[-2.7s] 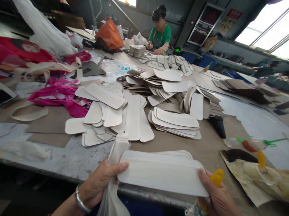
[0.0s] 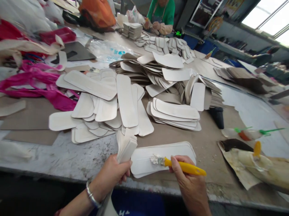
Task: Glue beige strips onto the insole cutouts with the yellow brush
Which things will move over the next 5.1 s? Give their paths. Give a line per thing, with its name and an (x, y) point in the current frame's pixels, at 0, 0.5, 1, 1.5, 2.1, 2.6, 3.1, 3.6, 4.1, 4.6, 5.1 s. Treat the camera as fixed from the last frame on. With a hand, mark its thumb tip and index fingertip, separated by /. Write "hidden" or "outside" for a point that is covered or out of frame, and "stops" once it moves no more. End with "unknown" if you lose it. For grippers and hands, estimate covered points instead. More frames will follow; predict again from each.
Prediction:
yellow glue brush: (178, 165) (214, 178) (200, 177) (170, 176) (188, 172) (202, 169) (218, 180) (155, 169) (157, 167) (188, 179) (170, 172)
bundle of beige strips: (124, 153) (124, 153) (125, 154) (126, 154) (125, 154) (125, 154) (120, 155) (125, 164) (119, 155) (114, 160) (120, 154)
single beige strip: hidden hidden hidden hidden hidden hidden hidden (136, 158) (142, 153) (162, 159) (168, 193)
right hand: (173, 159)/(171, 163) (205, 168)/(203, 168) (190, 172)/(187, 167) (168, 171)/(164, 176) (184, 166)/(182, 166) (199, 165)/(197, 164) (205, 166)/(194, 170) (139, 163)/(141, 173) (141, 158)/(143, 165) (179, 157)/(172, 152) (163, 174)/(169, 185)

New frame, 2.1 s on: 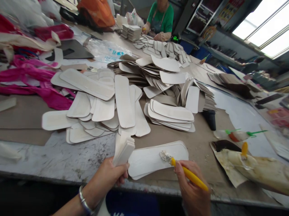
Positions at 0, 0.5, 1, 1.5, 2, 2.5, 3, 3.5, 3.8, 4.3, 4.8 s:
yellow glue brush: (183, 170) (196, 168) (210, 178) (152, 168) (154, 166) (183, 177) (166, 172) (143, 156) (142, 154) (150, 157) (184, 153)
bundle of beige strips: (122, 154) (122, 154) (117, 155) (122, 163) (117, 154) (111, 159) (117, 154) (120, 151) (120, 151) (121, 152) (121, 154)
single beige strip: hidden hidden hidden (134, 158) (139, 153) (159, 158) (164, 192) (160, 176) (160, 174) (165, 173) (156, 160)
left hand: (133, 164)/(128, 174) (131, 164)/(127, 175) (131, 164)/(126, 168) (136, 177)/(137, 183) (137, 165)/(134, 162) (133, 173)/(129, 162) (132, 161)/(128, 164) (131, 158)/(128, 163) (132, 159)/(128, 165) (133, 160)/(128, 169) (136, 162)/(128, 170)
right hand: (179, 165)/(177, 165) (194, 164)/(191, 163) (199, 164)/(189, 168) (137, 162)/(138, 173) (138, 157)/(141, 165) (175, 156)/(168, 152) (160, 173)/(165, 183) (143, 166)/(149, 166) (143, 163)/(145, 161) (151, 164)/(153, 163) (180, 155)/(181, 157)

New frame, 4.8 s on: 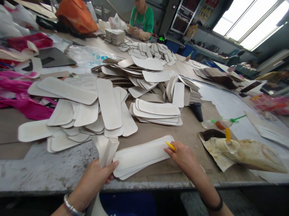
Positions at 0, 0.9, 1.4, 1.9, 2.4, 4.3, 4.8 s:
yellow glue brush: (171, 146) (182, 147) (185, 165) (177, 160) (166, 153) hidden (165, 153)
bundle of beige strips: (106, 155) (105, 154) (94, 159) (82, 163) (52, 151) hidden (107, 156)
white insole cutout: (144, 156) (146, 155) (139, 164) (134, 167) (85, 98) stops
single beige strip: (144, 156) (143, 157) (140, 163) (143, 163) (90, 99) (82, 99) (82, 99)
left hand: (120, 161)/(114, 170) (122, 159)/(113, 172) (111, 162)/(105, 171) (98, 165)/(107, 156) (79, 143)/(78, 150) unknown
right hand: (168, 149)/(169, 150) (178, 146)/(179, 152) (175, 149)/(175, 160) unknown

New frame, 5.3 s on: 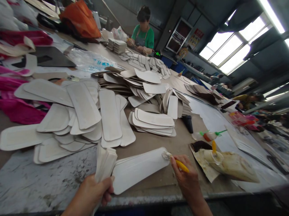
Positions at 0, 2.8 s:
bundle of beige strips: (104, 168) (21, 188)
left hand: (116, 175)/(111, 191) (33, 138)/(30, 158)

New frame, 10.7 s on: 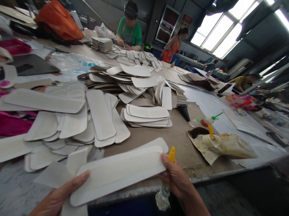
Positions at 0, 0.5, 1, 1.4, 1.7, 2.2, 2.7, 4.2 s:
yellow glue brush: (168, 174) (165, 156) (160, 160) (175, 154) (160, 164) (127, 162) (119, 162) (125, 155)
bundle of beige strips: hidden hidden (102, 164) (100, 163) (94, 161) (68, 181) (80, 183) (93, 162)
white insole cutout: (118, 174) (9, 110) stops
single beige strip: (118, 174) (9, 110) stops
single beige strip: hidden hidden hidden hidden hidden hidden (92, 164) (142, 172)
right hand: (162, 154)/(161, 162) (176, 144)/(160, 152) (152, 156)/(153, 158) (168, 151)/(167, 149) (154, 160)/(152, 159) (112, 163)/(115, 170) (99, 164)/(108, 168) (124, 162)/(128, 165)

